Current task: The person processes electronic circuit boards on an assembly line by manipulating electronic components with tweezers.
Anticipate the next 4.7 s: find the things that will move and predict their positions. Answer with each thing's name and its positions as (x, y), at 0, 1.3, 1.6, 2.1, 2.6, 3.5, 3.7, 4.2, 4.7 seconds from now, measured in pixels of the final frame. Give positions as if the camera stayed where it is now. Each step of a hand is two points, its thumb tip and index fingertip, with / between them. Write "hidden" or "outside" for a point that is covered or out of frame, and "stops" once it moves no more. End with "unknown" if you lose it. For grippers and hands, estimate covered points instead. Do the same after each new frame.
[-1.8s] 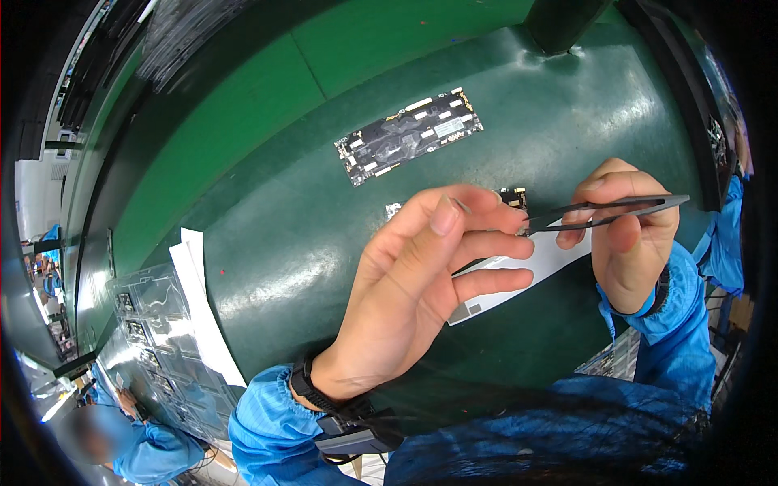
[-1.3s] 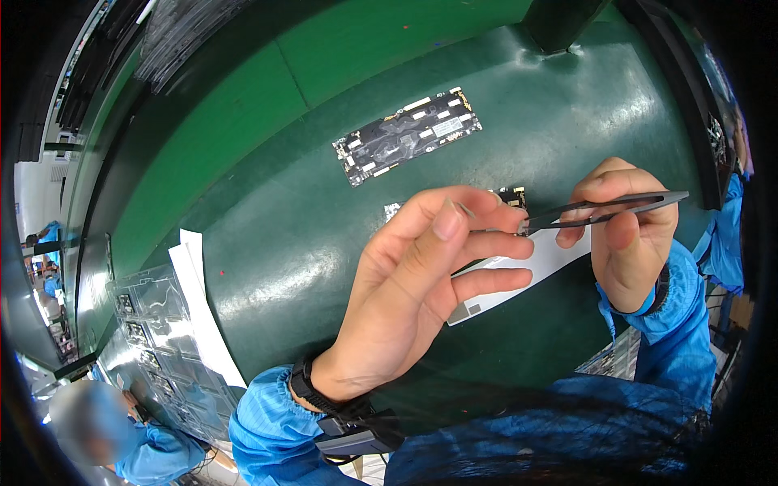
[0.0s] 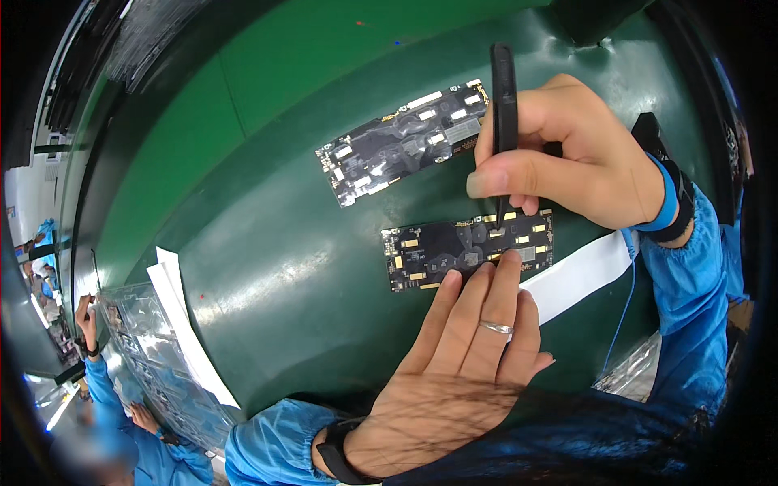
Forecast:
black tweezers: (503, 131) (457, 126) (500, 110) (634, 214) (635, 220) (623, 326) (667, 271) (666, 273) (662, 278)
left hand: (530, 362)/(522, 301) (536, 330)/(512, 282) (540, 334)/(514, 283) (493, 267)/(496, 241) (506, 272)/(508, 244) (505, 265)/(510, 245) (509, 292)/(506, 260) (510, 305)/(522, 279) (508, 302)/(519, 277)
right hand: (484, 177)/(492, 180) (457, 207)/(477, 194) (485, 180)/(498, 173) (628, 229)/(593, 180) (615, 267)/(594, 206) (572, 356)/(613, 315) (609, 371)/(637, 252) (596, 363)/(618, 268) (583, 349)/(609, 266)

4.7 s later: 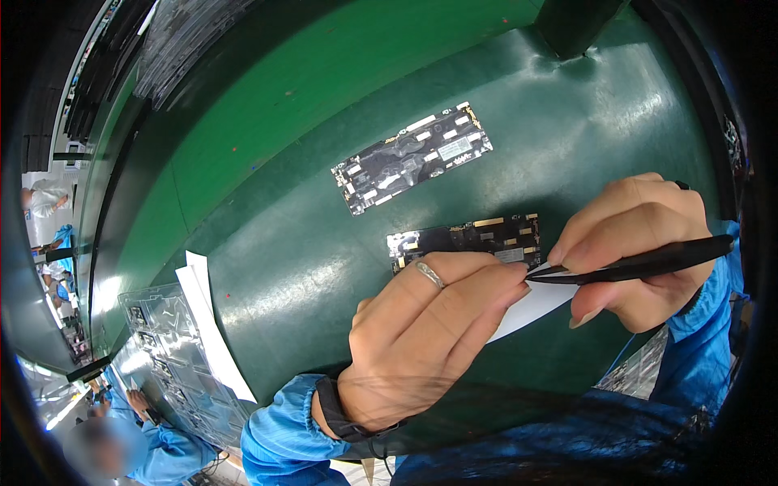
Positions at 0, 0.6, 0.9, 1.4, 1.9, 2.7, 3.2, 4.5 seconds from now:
black tweezers: (632, 264) (564, 154) (563, 157) (562, 152) (555, 140) (543, 290) (566, 240) (572, 167)
left hand: (498, 293)/(504, 269) (520, 329)/(522, 270) (511, 331)/(521, 273) (521, 327)/(519, 268) (522, 327)/(524, 256) (529, 402)/(536, 352) (526, 396)/(536, 342) (539, 351)/(534, 275)
right hand: (560, 329)/(579, 255) (538, 187)/(542, 191) (535, 189)/(541, 195) (529, 193)/(539, 201) (529, 168)/(542, 182) (518, 330)/(510, 304) (538, 280)/(540, 261) (551, 195)/(548, 193)

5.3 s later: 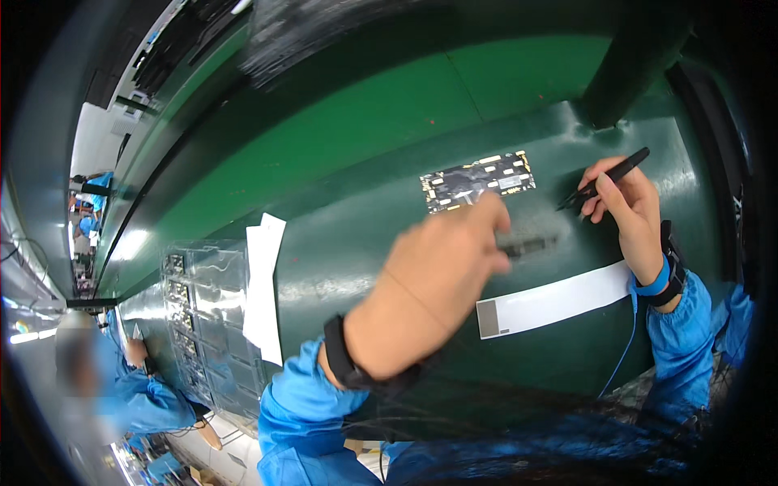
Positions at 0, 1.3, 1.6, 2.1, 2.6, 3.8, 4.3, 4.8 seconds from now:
black tweezers: (604, 179) (574, 283) (595, 196) (579, 203) (584, 208) (592, 259) (607, 238) (607, 236)
black circuit board: (511, 249) (326, 139) stops
black circuit board: (478, 181) (478, 181) (509, 233) (512, 249) (514, 263) (514, 263) (506, 271) (505, 267)
left hand: (496, 264)/(487, 227) (506, 395)/(506, 345) (538, 330)/(530, 256) unknown
right hand: (599, 178)/(588, 176) (546, 311)/(547, 299) (580, 200)/(573, 197) (561, 215)/(556, 210) (564, 229)/(560, 221) (569, 275)/(566, 268) (588, 245)/(586, 239) (588, 245)/(586, 242)

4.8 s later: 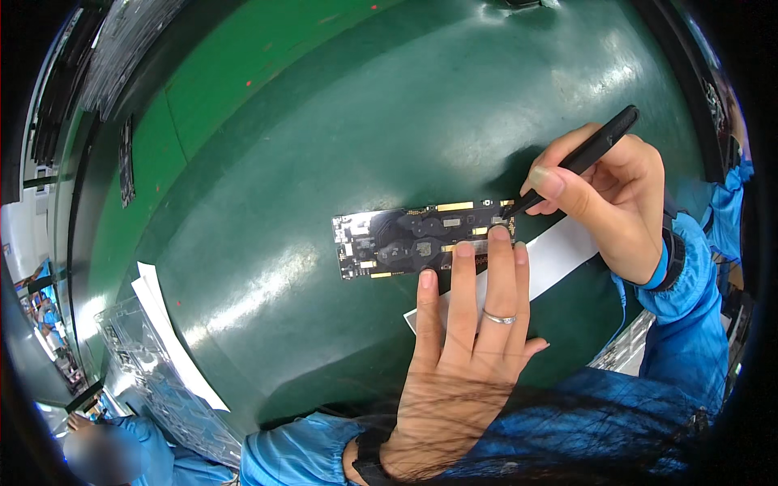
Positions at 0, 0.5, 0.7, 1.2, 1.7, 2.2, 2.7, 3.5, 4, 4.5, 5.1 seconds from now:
black tweezers: (574, 160) (571, 159) (571, 159) (574, 163) (542, 290) (535, 271) (580, 184) (565, 189) stops
white backing strip with gray pads: (532, 266) (532, 266) (532, 266) (532, 266) (542, 268) (541, 267) (528, 288) stops
right hand: (545, 179)/(540, 174) (546, 177)/(538, 172) (545, 181)/(537, 175) (558, 184)/(542, 170) (506, 325)/(500, 293) (502, 306)/(497, 282) (558, 195)/(551, 189) (538, 212)/(531, 203) (539, 212)/(531, 203) (536, 213)/(531, 202) (539, 220)/(532, 207)

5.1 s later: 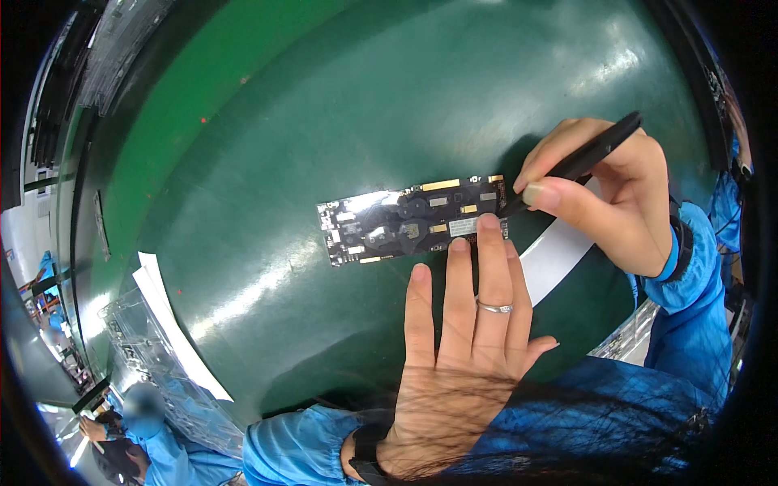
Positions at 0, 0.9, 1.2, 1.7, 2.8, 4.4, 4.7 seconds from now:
black tweezers: (571, 164) (560, 102) (527, 64) hidden hidden hidden hidden
black circuit board: (412, 220) (117, 71) (66, 219) stops
white backing strip with gray pads: (543, 265) (543, 265) (543, 265) (543, 265) (543, 265) (463, 296) (408, 355)
black circuit board: hidden hidden (193, 437) (196, 422) (161, 401) (132, 392) (93, 322)
black circuit board: hidden hidden (180, 414) (180, 414) (167, 391) (130, 388) (100, 274)
black circuit board: hidden hidden (156, 410) (156, 410) (156, 410) (128, 388) (93, 287)
left hand: (537, 337)/(497, 256) (175, 115)/(153, 120) (184, 345)/(164, 342) (201, 400)/(180, 396) (151, 389)/(154, 388) (122, 392)/(120, 384) (91, 287)/(86, 278)
right hand: (545, 193)/(538, 179) (530, 102)/(522, 110) (519, 43)/(513, 65) (547, 45)/(543, 62) (545, 15)/outside (516, 335)/(480, 301) (428, 378)/(379, 335)

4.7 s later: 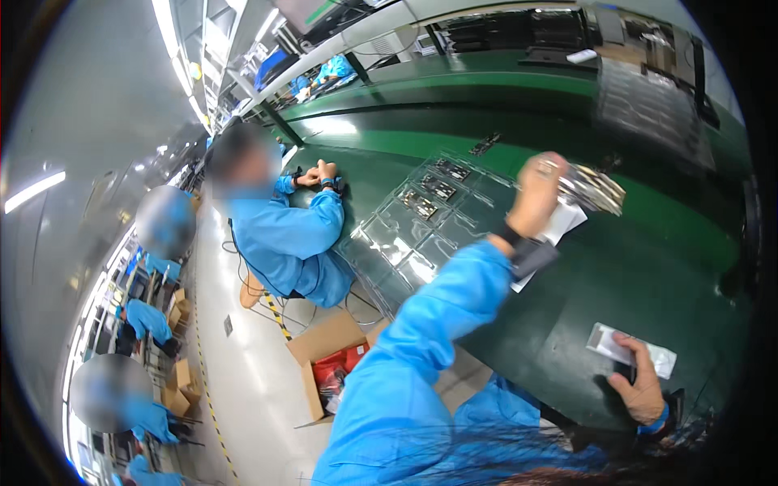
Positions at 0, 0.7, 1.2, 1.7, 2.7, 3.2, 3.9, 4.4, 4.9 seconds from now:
black tweezers: hidden (677, 321) (664, 326) (675, 284) (655, 345) (660, 342) (667, 318) (665, 319) (677, 326)
white backing strip with gray pads: (632, 351) (640, 377) stops
black circuit board: (583, 188) (632, 313) (636, 313) (629, 323) stops
black circuit board: (583, 186) (632, 302) (638, 280) (633, 314) stops
black circuit board: (583, 183) (633, 301) (639, 278) (644, 285) stops
left hand: (559, 171)/(557, 165) (630, 268)/(624, 260) (632, 264)/(626, 252) (619, 337)/(634, 320) (600, 449)/(635, 401) (602, 448)/(633, 402) (608, 429)/(628, 369) (610, 428)/(627, 369) (617, 409)/(636, 349)
right hand: (614, 377)/(624, 340) (658, 322)/(670, 295) (648, 336)/(658, 317) (658, 288)/(665, 270) (643, 354)/(644, 344) (651, 347)/(651, 338) (657, 323)/(654, 317) (656, 323)/(654, 319) (662, 331)/(660, 324)

